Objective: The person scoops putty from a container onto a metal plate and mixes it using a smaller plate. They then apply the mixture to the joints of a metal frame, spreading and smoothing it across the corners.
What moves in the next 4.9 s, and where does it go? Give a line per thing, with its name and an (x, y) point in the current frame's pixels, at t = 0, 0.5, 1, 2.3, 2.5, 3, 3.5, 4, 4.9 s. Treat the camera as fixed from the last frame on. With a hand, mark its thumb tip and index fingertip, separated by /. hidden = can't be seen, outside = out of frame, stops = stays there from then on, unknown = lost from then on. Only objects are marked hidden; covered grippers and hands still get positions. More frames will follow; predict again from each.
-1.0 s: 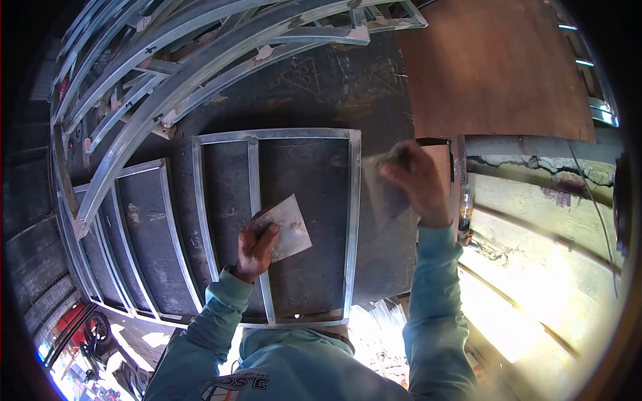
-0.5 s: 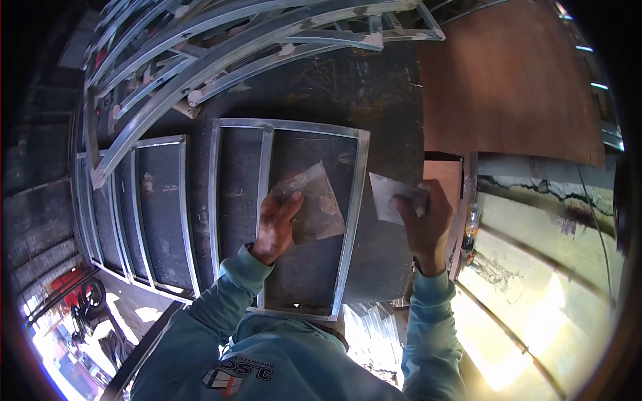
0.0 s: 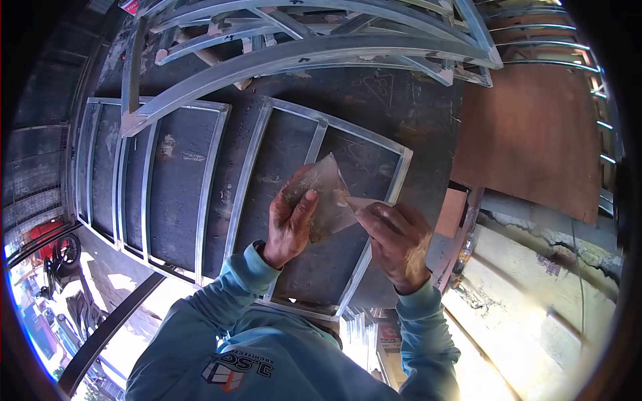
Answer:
putty-smeared metal mixing plate: (319, 198) (274, 207) (249, 196) (224, 171) (222, 170) (234, 198) (236, 201) (243, 201) (189, 179)
small grey metal spreader plate: (365, 208) (350, 153) (335, 151) (257, 161) (253, 156) (286, 121) (274, 119) (256, 137) (213, 181)
left hand: (314, 195)/(315, 166) (277, 205)/(284, 187) (247, 191)/(253, 177) (216, 158)/(228, 150) (213, 154)/(225, 148) (234, 191)/(242, 179) (236, 190)/(245, 183) (237, 197)/(240, 180) (176, 174)/(185, 157)
right hand: (375, 222)/(363, 212) (354, 137)/(362, 123) (343, 129)/(354, 122) (267, 171)/(255, 166) (259, 170)/(248, 166) (290, 111)/(299, 105) (284, 107)/(296, 103) (269, 149)/(278, 138) (226, 190)/(210, 182)

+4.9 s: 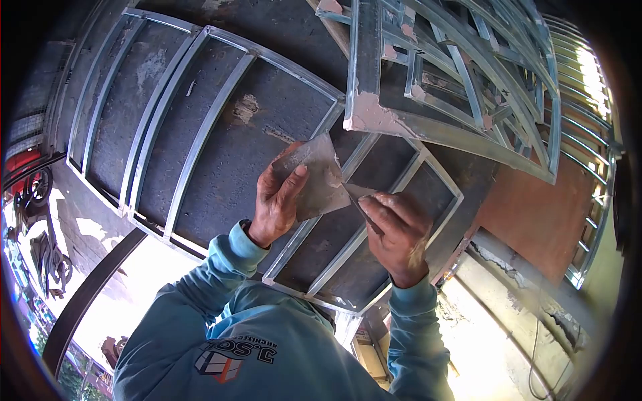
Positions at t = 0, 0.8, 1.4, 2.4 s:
putty-smeared metal mixing plate: (314, 178) (283, 241) (198, 154) (202, 156)
small grey metal spreader plate: (363, 198) (361, 188) (361, 134) (359, 154)
left hand: (302, 168)/(305, 145) (281, 237)/(287, 213) (185, 154)/(186, 136) (187, 153)/(192, 136)
right hand: (372, 211)/(369, 202) (372, 170)/(383, 157) (363, 113)/(373, 110) (363, 133)/(375, 132)

